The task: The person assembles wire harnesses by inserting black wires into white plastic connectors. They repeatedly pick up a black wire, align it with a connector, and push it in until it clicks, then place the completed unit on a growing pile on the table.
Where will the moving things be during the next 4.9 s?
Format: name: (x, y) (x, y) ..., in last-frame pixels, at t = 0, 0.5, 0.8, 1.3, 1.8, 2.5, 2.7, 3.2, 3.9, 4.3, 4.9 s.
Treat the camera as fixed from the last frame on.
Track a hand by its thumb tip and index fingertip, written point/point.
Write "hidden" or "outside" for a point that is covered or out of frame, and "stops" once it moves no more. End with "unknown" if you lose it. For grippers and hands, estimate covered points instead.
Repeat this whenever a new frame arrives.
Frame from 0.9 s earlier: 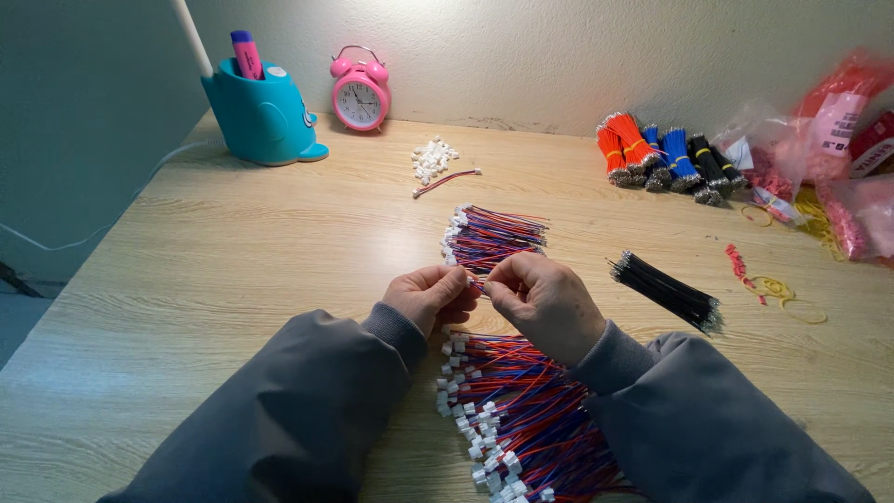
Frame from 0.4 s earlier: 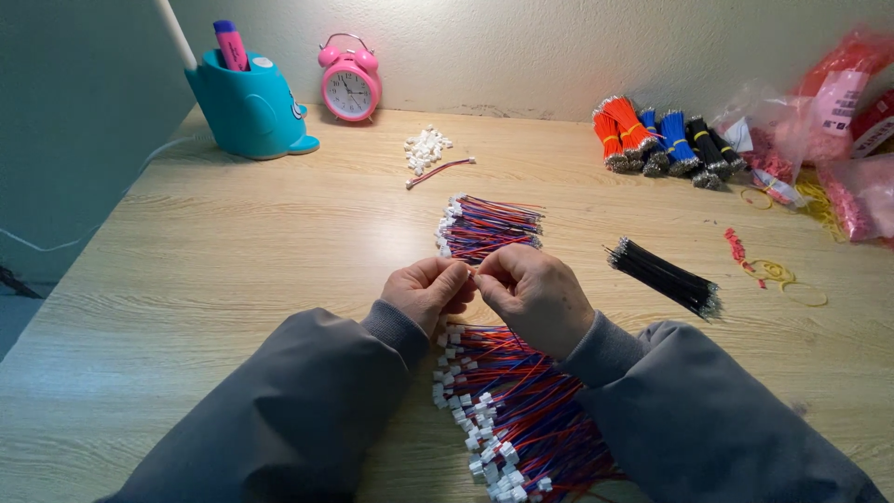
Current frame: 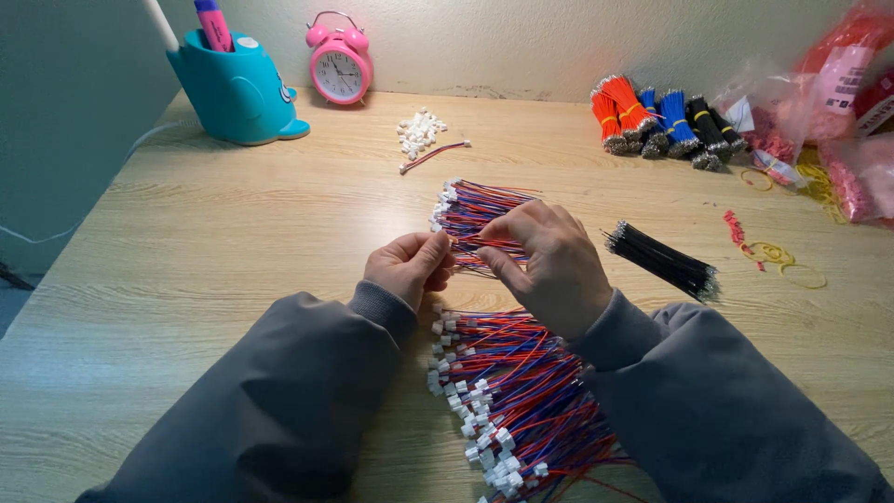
white connector with red and blue wires: hidden hidden (472, 297) (499, 289) (496, 292) (502, 290) (504, 287) (498, 293) stops
few loose black wires: hidden hidden hidden hidden (622, 239) (601, 201) (543, 236) (504, 265) (491, 256) (483, 253) (480, 246)
left hand: (447, 233)/(453, 244) (449, 245)/(430, 218) (457, 255)/(460, 243) (463, 273)/(468, 261) (460, 274)/(465, 261) (461, 272)/(469, 260) (465, 261)/(469, 252) stops
right hand: (481, 249)/(482, 238) (487, 305)/(494, 297) (493, 300)/(507, 302) (532, 243)/(536, 240) (625, 249)/(628, 251) (614, 204)/(604, 205) (543, 241)/(537, 242) (507, 268)/(511, 276) (496, 260)/(500, 266) (487, 255)/(488, 264) (484, 248)/(484, 257)

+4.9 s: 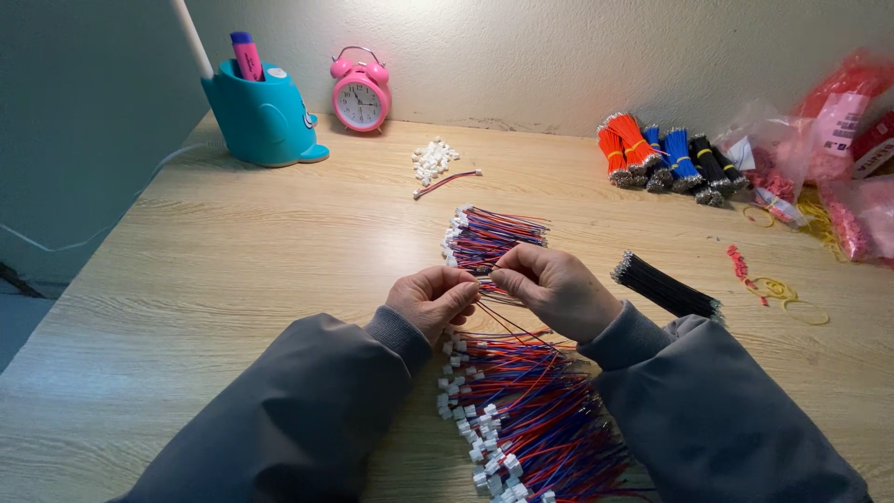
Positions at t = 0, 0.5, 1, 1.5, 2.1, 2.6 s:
white connector with red and blue wires: (503, 319) (502, 307) (482, 290) (480, 291) (493, 291) (475, 292)
few loose black wires: (490, 271) (500, 271) (501, 272) (498, 276) (531, 227) (484, 297)
left hand: (477, 286)/(475, 282) (463, 281)/(468, 266) (463, 284)/(465, 271) (469, 288)/(471, 276) (458, 274)/(459, 248) (453, 320)/(450, 311)
right hand: (494, 273)/(493, 281) (493, 282)/(494, 286) (492, 279)/(491, 282) (487, 284)/(488, 285) (523, 230)/(511, 226) (485, 304)/(490, 307)

